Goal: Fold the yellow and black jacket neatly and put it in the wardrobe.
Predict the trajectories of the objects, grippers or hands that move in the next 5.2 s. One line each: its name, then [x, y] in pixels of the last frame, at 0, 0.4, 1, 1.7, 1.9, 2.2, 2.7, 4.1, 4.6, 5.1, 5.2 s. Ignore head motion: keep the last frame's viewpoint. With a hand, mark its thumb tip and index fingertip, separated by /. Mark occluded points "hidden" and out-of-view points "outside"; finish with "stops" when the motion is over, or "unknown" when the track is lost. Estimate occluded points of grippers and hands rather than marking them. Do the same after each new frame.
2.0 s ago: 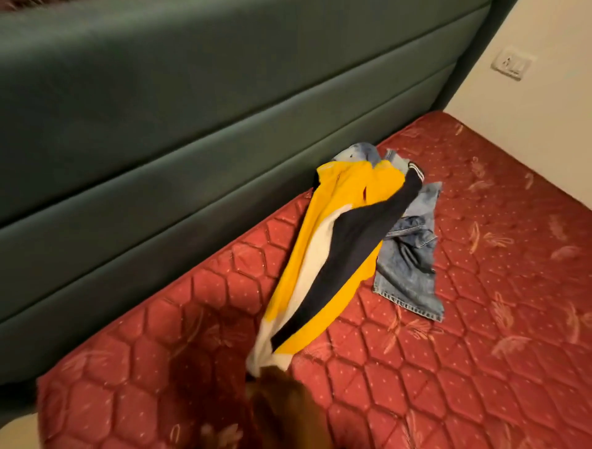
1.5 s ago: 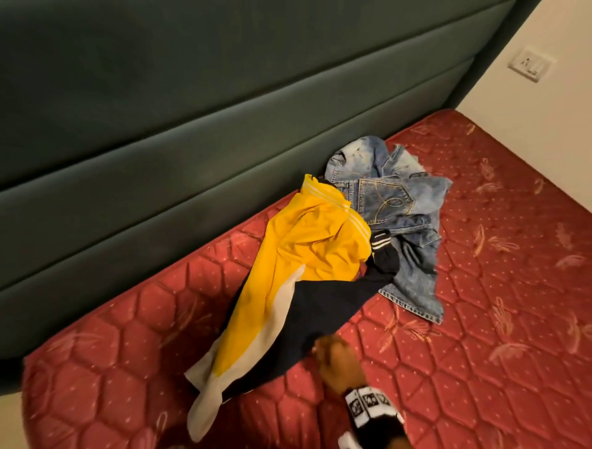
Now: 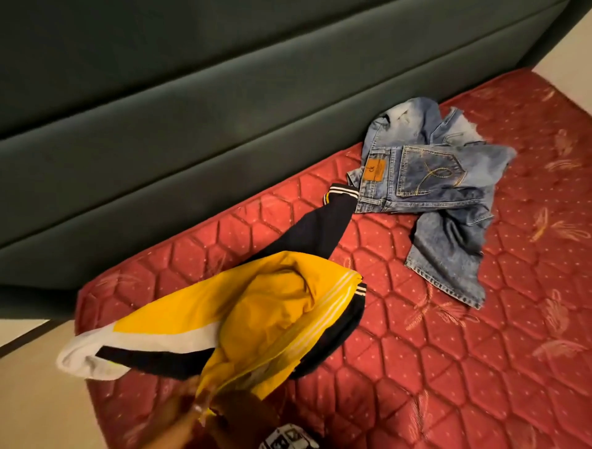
yellow and black jacket: hidden hidden [252, 322] [217, 344] [156, 399] outside outside hidden hidden hidden hidden

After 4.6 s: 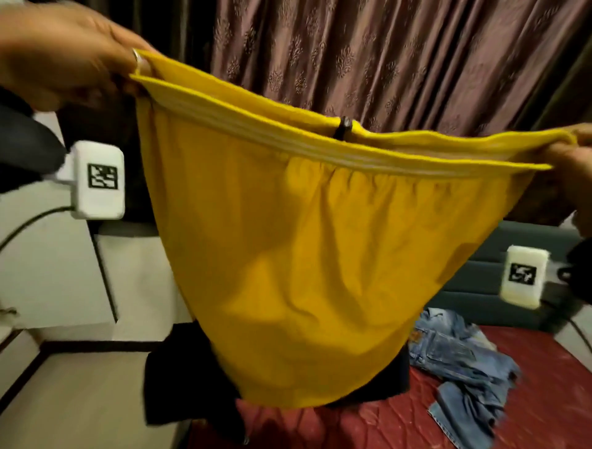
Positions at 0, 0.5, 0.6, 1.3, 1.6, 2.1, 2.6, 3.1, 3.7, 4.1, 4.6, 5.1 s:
yellow and black jacket: [302, 326] [315, 307] [321, 271] [326, 265] [308, 348] [299, 421] outside outside stops

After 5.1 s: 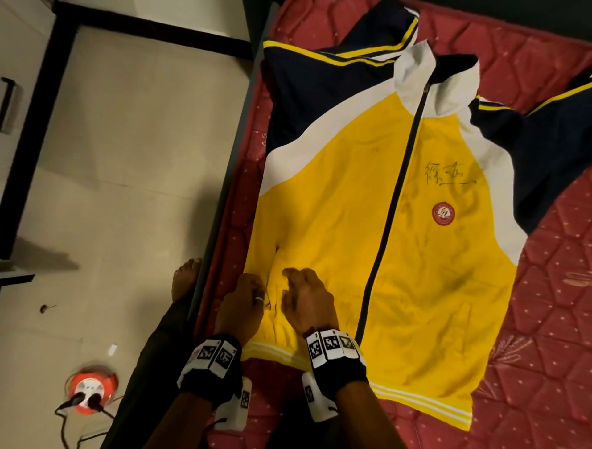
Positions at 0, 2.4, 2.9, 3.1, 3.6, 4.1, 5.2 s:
yellow and black jacket: [387, 236] [364, 204] [372, 216] [372, 219] [372, 237] [358, 278] [370, 249]
right hand: [285, 291]/[282, 270] outside [489, 272]/[490, 261] [501, 233]/[504, 234] [493, 237]/[488, 248] [321, 356]/[324, 361] [349, 311]/[345, 317]

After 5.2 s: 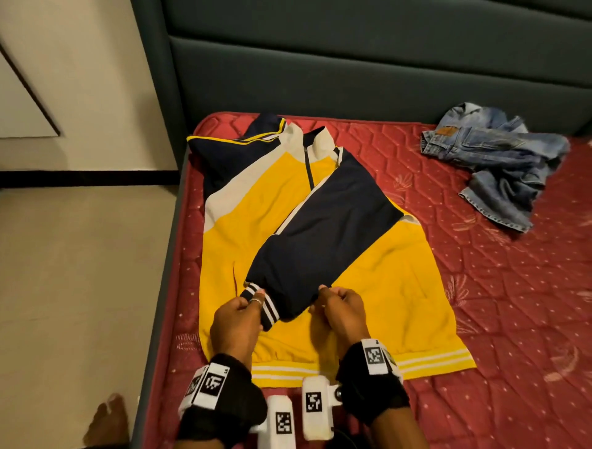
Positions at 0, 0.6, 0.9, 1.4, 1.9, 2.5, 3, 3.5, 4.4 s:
yellow and black jacket: [314, 245] [314, 250] [313, 250] [308, 257] [308, 257] [308, 257] [308, 248] [305, 256] [309, 277]
left hand: [262, 286]/[261, 313] [240, 314]/[247, 315] [234, 313]/[220, 340] [295, 306]/[271, 283] [296, 299]/[270, 282] [255, 197]/[246, 188] [219, 138]/[216, 139] [253, 144]/[239, 144] [352, 337]/[342, 337]
right hand: [317, 285]/[317, 302] [350, 254]/[359, 252] [346, 258]/[349, 254] [307, 246]/[302, 226] [329, 189]/[331, 175] [318, 218]/[326, 201] [317, 210]/[324, 203] [317, 214]/[323, 203] [325, 235]/[327, 210]

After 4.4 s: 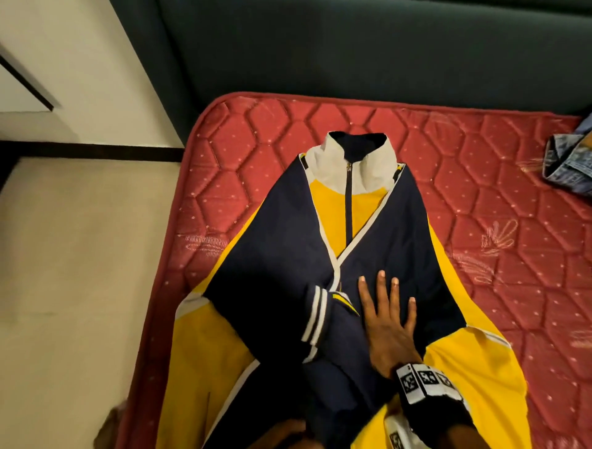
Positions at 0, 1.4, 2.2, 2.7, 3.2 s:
left hand: outside outside [274, 332]/[246, 293] [222, 292]/[225, 271] [219, 313]/[213, 301]
right hand: [354, 330]/[365, 280] outside outside outside outside

